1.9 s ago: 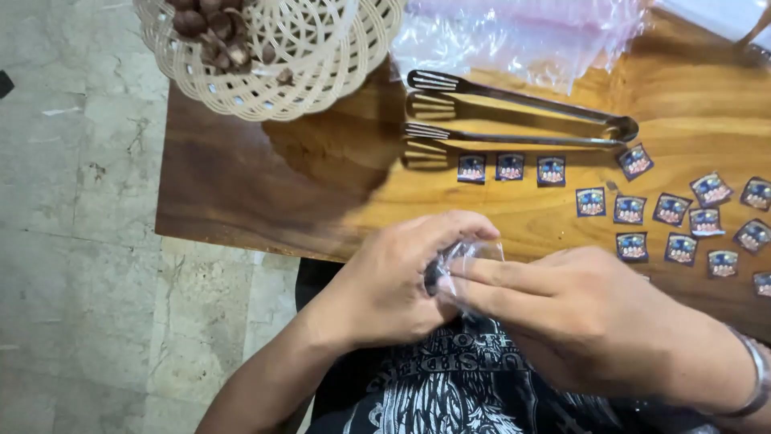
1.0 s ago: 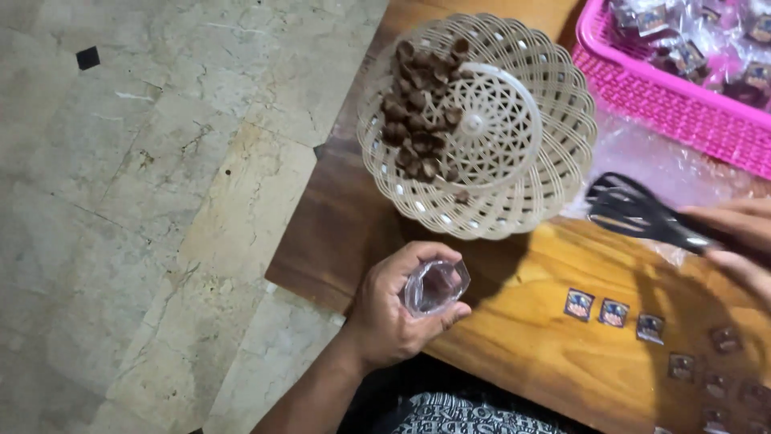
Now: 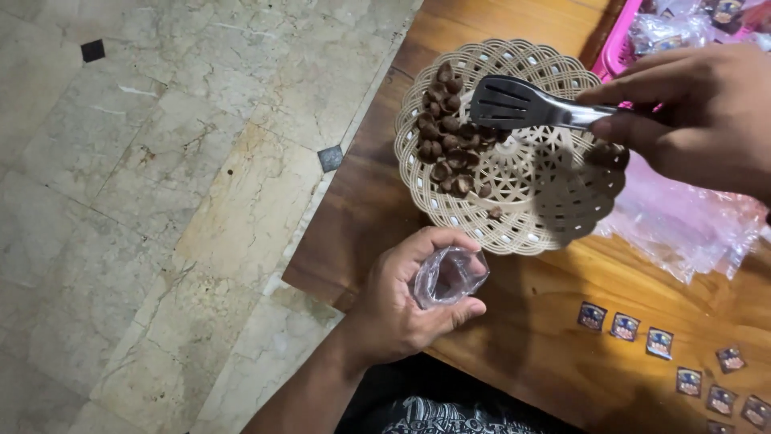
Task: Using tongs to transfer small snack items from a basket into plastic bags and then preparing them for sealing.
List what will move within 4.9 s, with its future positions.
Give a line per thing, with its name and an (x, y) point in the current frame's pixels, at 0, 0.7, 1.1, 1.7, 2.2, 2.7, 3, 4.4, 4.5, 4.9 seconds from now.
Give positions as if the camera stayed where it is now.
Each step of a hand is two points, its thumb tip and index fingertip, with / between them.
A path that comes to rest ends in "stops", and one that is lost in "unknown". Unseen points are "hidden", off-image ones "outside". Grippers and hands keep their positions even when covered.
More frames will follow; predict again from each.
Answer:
slotted metal tongs: (584, 116) (639, 175) (611, 193) (614, 226) (599, 32) (551, 92) (585, 95) (580, 140) (589, 146) (631, 194)
small clear plastic bag: (449, 277) (470, 280) (457, 272) (458, 265) (463, 265) (459, 263) (468, 271) (474, 269) (474, 270) (481, 274)
left hand: (484, 309)/(477, 255) (509, 316)/(491, 255) (491, 304)/(479, 250) (493, 299)/(475, 241) (496, 296)/(484, 244) (492, 293)/(478, 239) (502, 303)/(489, 250) (506, 301)/(497, 256) (506, 303)/(497, 257) (513, 307)/(503, 262)
right hand: (596, 126)/(580, 97) (668, 205)/(639, 146) (634, 194)/(615, 186) (635, 245)/(611, 219) (606, 38)/(596, 26) (576, 95)/(550, 77) (615, 102)/(594, 82) (601, 159)/(593, 119) (610, 159)/(600, 122) (665, 220)/(640, 177)

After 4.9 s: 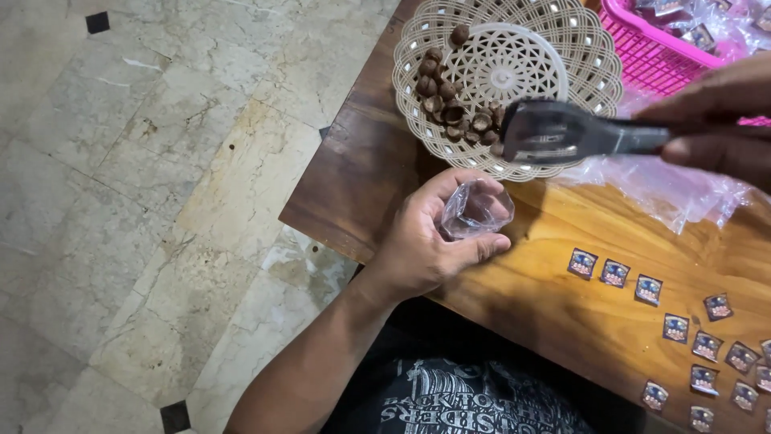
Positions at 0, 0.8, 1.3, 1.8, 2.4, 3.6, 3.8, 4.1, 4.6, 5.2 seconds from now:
slotted metal tongs: (626, 136) (602, 135) (623, 131) (640, 182) (623, 126) (661, 180) (648, 196) (654, 191) (681, 160) (694, 177)
small clear plastic bag: (476, 209) (483, 214) (488, 217) (498, 227) (495, 238) (488, 246) (496, 247) (490, 251) (505, 252) (563, 285)
left hand: (506, 241)/(498, 196) (514, 245)/(505, 201) (518, 249)/(510, 204) (530, 261)/(521, 211) (525, 272)/(520, 231) (521, 276)/(516, 234) (523, 276)/(519, 237) (521, 280)/(516, 240) (534, 285)/(532, 247) (574, 329)/(594, 268)
right hand: (659, 159)/(636, 120) (629, 149)/(608, 128) (655, 151)/(641, 118) (680, 214)/(671, 147) (636, 147)/(653, 97) (692, 218)/(689, 154) (663, 218)/(664, 172) (662, 211)/(669, 172) (681, 184)/(694, 148) (607, 289)/(602, 285)

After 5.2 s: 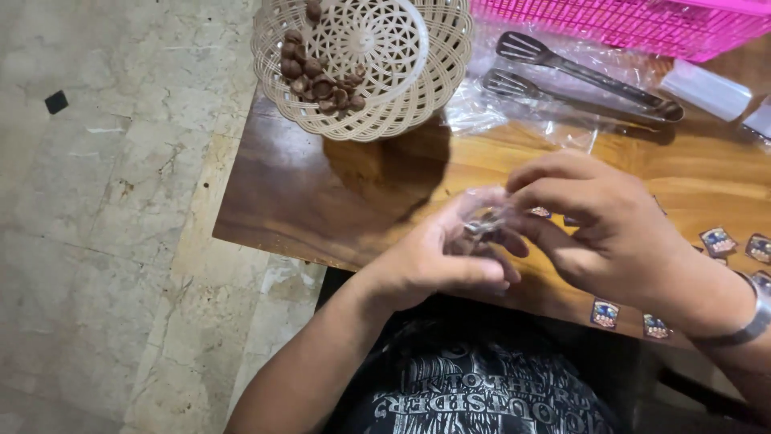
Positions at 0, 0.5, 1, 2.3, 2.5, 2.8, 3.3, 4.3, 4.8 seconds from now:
slotted metal tongs: (584, 90) (584, 90) (584, 90) (534, 82) (525, 80) (432, 95) (487, 95) (484, 87) (456, 51)
small clear plastic bag: (479, 230) (515, 289) (526, 301) (339, 178) (335, 179) (333, 181) (353, 177) stops
left hand: (496, 270)/(512, 206) (513, 335)/(542, 267) (526, 330)/(554, 284) (326, 189)/(343, 157) (324, 192)/(343, 161) (321, 194)/(343, 163) (342, 189)/(360, 158) stops
right hand: (516, 222)/(512, 219) (560, 293)/(556, 291) (573, 304)/(563, 307) unknown

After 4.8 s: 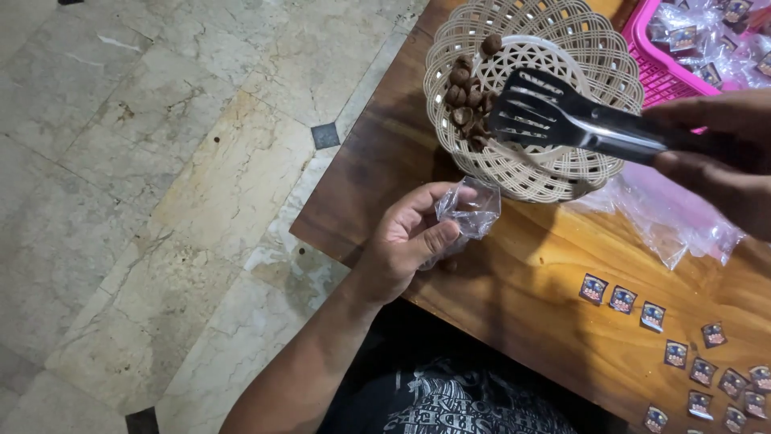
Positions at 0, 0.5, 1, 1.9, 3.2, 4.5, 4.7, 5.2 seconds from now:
slotted metal tongs: (614, 133) (583, 131) (589, 198) (565, 106) (552, 62) (596, 99) (572, 109) (577, 116)
right hand: (656, 160)/(646, 116) (619, 150)/(614, 116) (645, 220)/(627, 181) (615, 108)/(602, 78) (582, 70)/(572, 41) (626, 136)/(605, 66) (605, 141)/(586, 72) (609, 146)/(598, 92)

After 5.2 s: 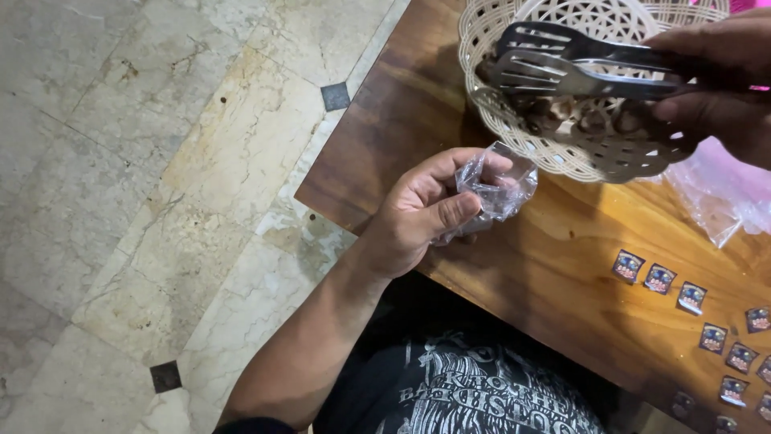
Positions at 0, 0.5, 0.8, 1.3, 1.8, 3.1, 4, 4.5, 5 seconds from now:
slotted metal tongs: (626, 72) (632, 74) (658, 66) (682, 144) (664, 189) (629, 206) (618, 210) (620, 215) (621, 215)
small clear plastic bag: (495, 186) (495, 188) (498, 187) (505, 196) (510, 216) (512, 225) (506, 224) stops
brown shell-shaped snack piece: hidden hidden hidden hidden hidden (513, 189) (516, 186) (521, 188) (528, 181)
left hand: (475, 200)/(503, 164) (473, 205)/(504, 169) (476, 204)/(505, 167) (487, 212)/(511, 175) (499, 232)/(525, 193) (503, 231)/(520, 191) (498, 221)/(515, 191) stops
right hand: (659, 108)/(654, 42) (674, 126)/(665, 54) (691, 151)/(673, 75) (736, 203)/(712, 111) (716, 239)/(702, 160) (656, 239)/(657, 171) (633, 240)/(629, 181) (632, 246)/(630, 185) (636, 254)/(631, 188)

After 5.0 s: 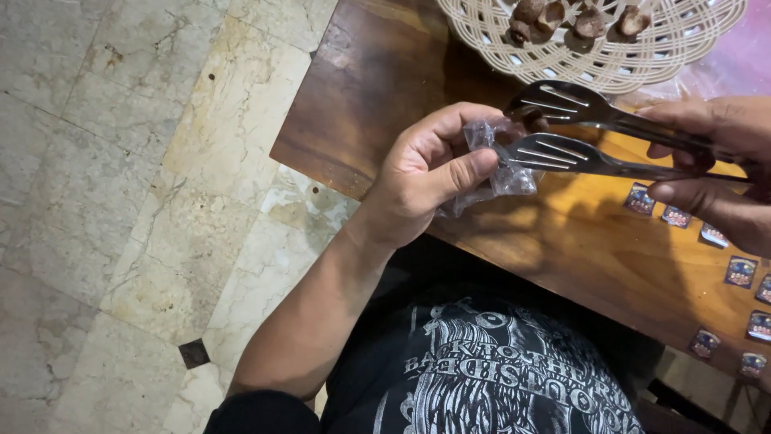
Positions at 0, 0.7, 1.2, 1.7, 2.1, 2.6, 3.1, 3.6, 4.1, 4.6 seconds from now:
slotted metal tongs: (636, 147) (630, 146) (647, 147) (710, 179) (687, 195) (655, 171) (672, 156) (566, 183) (631, 189) (631, 209)
small clear plastic bag: (495, 163) (492, 159) (481, 150) (408, 133) (421, 132) (509, 186) (448, 160) (395, 129) (498, 176) (509, 211)
brown shell-shaped snack piece: hidden (583, 193) (583, 193) (583, 193) (587, 180) (512, 183) (452, 141) (390, 106) hidden hidden
brown shell-shaped snack piece: hidden hidden hidden hidden hidden hidden hidden (457, 173) (489, 172) hidden
brown shell-shaped snack piece: (530, 121) (621, 184) stops
left hand: (490, 158)/(510, 126) (491, 151)/(509, 131) (476, 137)/(499, 114) (366, 92)/(394, 84) (390, 108)/(416, 75) (508, 212)/(521, 152) (442, 168)/(462, 116) (385, 136)/(399, 75) (508, 224)/(526, 136) (533, 253)/(553, 170)
right hand: (654, 188)/(647, 115) (648, 189)/(645, 120) (671, 189)/(674, 121) (734, 215)/(723, 142) (719, 219)/(707, 166) (719, 218)/(705, 133) (724, 212)/(716, 116) (595, 208)/(581, 163) (687, 234)/(676, 161) (678, 248)/(669, 170)

